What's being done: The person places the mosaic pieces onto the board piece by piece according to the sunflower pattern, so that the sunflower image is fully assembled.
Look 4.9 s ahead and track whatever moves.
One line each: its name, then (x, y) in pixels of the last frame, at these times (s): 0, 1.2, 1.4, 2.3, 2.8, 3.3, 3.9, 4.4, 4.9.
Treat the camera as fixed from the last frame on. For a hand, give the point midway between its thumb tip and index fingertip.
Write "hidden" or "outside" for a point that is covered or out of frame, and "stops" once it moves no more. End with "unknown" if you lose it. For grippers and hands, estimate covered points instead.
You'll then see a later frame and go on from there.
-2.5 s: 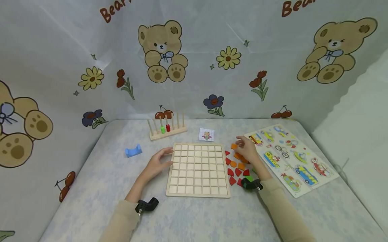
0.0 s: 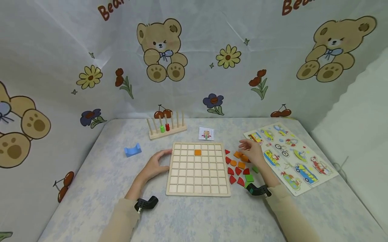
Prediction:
red triangle tile: (243, 152) (243, 152) (244, 151) (222, 148) (207, 150) stops
right hand: (242, 146) (246, 150) (244, 150) (221, 147) (206, 150) (204, 150) (211, 148) (253, 148) (252, 147)

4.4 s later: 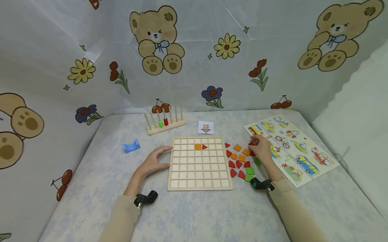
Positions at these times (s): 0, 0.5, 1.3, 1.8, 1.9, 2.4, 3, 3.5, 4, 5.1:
red triangle tile: (251, 144) (248, 143) (190, 145) stops
orange square tile: (246, 152) (246, 152) (246, 152) (246, 152) (246, 152) hidden hidden hidden (246, 151) (193, 151)
right hand: (253, 141) (252, 141) (192, 144) (192, 144) (194, 143) (227, 138) (229, 142) (231, 141) (246, 143) (193, 149)

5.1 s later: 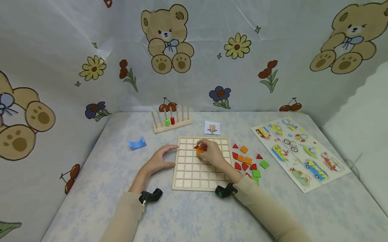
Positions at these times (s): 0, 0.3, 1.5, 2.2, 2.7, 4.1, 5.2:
orange round tile: (241, 158) (241, 158) (241, 158) (239, 155) (207, 152) stops
orange square tile: (244, 149) (244, 149) (244, 149) (244, 149) (244, 149) (245, 149) (212, 153)
right hand: (200, 149) (196, 151) (239, 152) (240, 152) (208, 152) (246, 148) (215, 152)

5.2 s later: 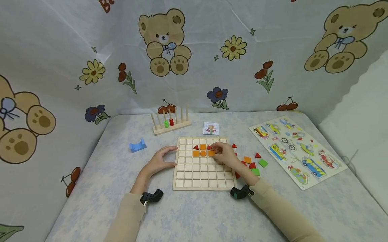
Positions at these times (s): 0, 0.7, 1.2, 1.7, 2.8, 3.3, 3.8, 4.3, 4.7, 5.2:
red triangle tile: (234, 146) (234, 146) (234, 146) (234, 146) hidden (233, 146) (233, 145) (213, 158) stops
orange square tile: (247, 159) (247, 159) (247, 157) (210, 157) (204, 160) stops
right hand: (214, 152) (244, 156) (249, 155) (212, 157) (224, 147) (235, 144) (234, 145) (213, 158) stops

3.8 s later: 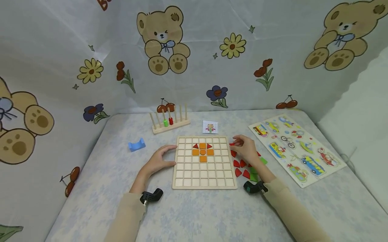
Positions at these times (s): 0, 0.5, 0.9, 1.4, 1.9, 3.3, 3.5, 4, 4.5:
red triangle tile: (233, 144) (212, 157) (211, 158) stops
red triangle tile: (258, 154) (258, 154) (258, 154) (258, 154) hidden (199, 157) (196, 158) stops
right hand: (234, 144) (213, 157) (211, 158) (211, 157) (247, 150) (199, 157) (196, 158) (196, 157) (218, 153)

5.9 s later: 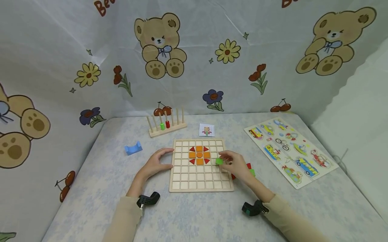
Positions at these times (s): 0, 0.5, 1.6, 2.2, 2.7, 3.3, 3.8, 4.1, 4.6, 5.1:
green square tile: (219, 161) (201, 168) stops
green square tile: (252, 172) (252, 172) (252, 172) (249, 173) (225, 169) (202, 176) stops
green square tile: (249, 179) (249, 179) (249, 179) (249, 179) (249, 179) (249, 179) (249, 179) (249, 180) (248, 180) (224, 178)
right hand: (222, 161) (203, 167) (255, 171) (254, 172) (229, 169) (205, 177) (208, 175) (234, 174) (250, 179) (225, 178)

